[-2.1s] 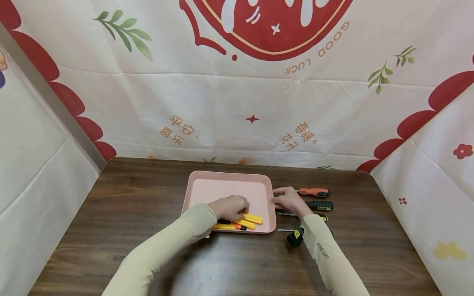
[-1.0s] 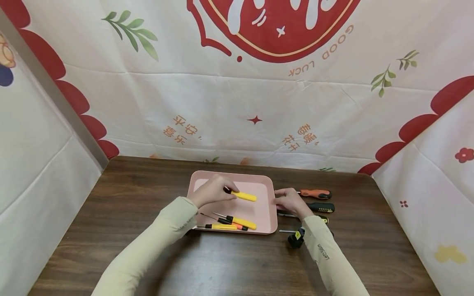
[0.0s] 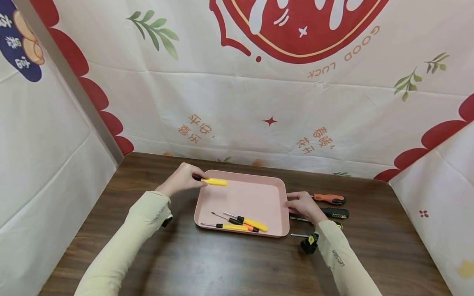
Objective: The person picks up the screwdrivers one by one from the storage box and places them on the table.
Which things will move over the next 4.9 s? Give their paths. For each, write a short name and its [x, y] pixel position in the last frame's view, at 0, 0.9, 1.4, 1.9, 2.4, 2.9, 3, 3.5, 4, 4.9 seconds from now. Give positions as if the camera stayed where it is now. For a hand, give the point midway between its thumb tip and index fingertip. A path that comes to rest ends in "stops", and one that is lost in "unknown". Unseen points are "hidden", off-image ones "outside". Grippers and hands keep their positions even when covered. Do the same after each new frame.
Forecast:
yellow screwdriver: [209, 181] [185, 179] [184, 182] stops
left hand: [215, 182] [192, 180] [192, 184] [191, 186] [192, 186] [193, 185] [194, 184] [194, 184] [194, 181] [239, 182]

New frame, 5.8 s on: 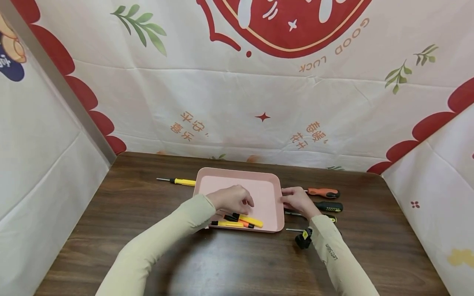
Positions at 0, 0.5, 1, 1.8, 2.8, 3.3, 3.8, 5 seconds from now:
yellow screwdriver: [244, 218] [249, 220] [248, 219] [248, 215] [236, 193] [221, 185] [206, 181] [178, 186]
left hand: [258, 209] [256, 217] [256, 220] [255, 218] [245, 196] [231, 187] [216, 183] [187, 186]

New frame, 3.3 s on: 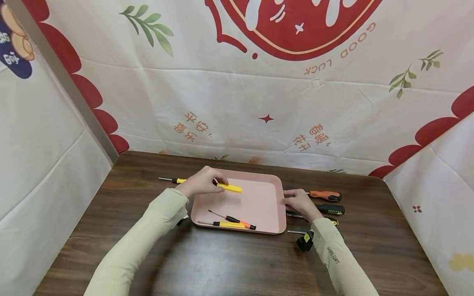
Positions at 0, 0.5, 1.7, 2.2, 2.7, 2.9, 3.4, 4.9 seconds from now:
yellow screwdriver: [224, 186] [208, 182] [179, 185] stops
left hand: [234, 188] [219, 184] [189, 186] [188, 190] stops

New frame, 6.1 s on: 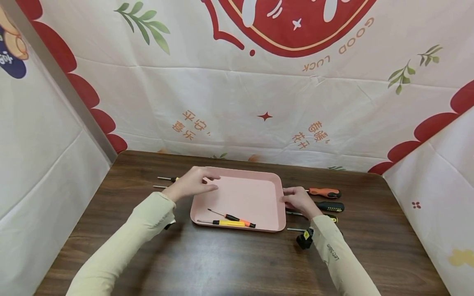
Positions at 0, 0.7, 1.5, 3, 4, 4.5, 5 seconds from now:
small orange and black screwdriver: [236, 220] [236, 220] [238, 218] [240, 217] [230, 192] [213, 188] [199, 187]
left hand: [226, 183] [253, 209] [250, 219] [249, 217] [242, 193] [224, 190] [210, 188]

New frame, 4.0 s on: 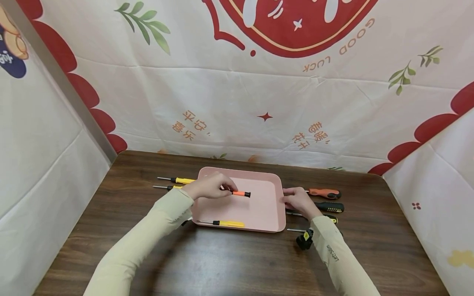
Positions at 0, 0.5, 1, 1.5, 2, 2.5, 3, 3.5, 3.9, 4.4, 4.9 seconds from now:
small orange and black screwdriver: [230, 192] [214, 188] [200, 187] [183, 189] [175, 190] [174, 195] stops
left hand: [242, 194] [224, 190] [210, 188] [193, 191] [185, 192] [184, 197] [184, 199] [184, 199] [186, 199] [194, 189] [224, 195]

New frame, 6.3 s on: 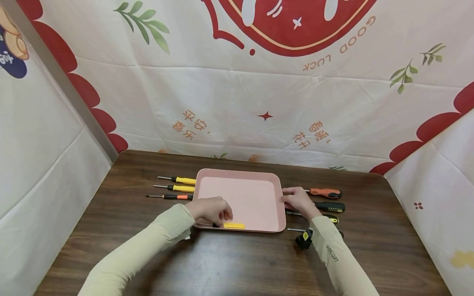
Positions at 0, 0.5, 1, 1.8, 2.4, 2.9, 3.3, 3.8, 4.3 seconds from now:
yellow screwdriver: [227, 225] [227, 225] [228, 221] [232, 201] [225, 194] [211, 189] [195, 190] [183, 195] [174, 199]
left hand: [234, 223] [230, 224] [233, 220] [238, 202] [233, 196] [219, 191] [202, 191] [191, 196] [182, 201]

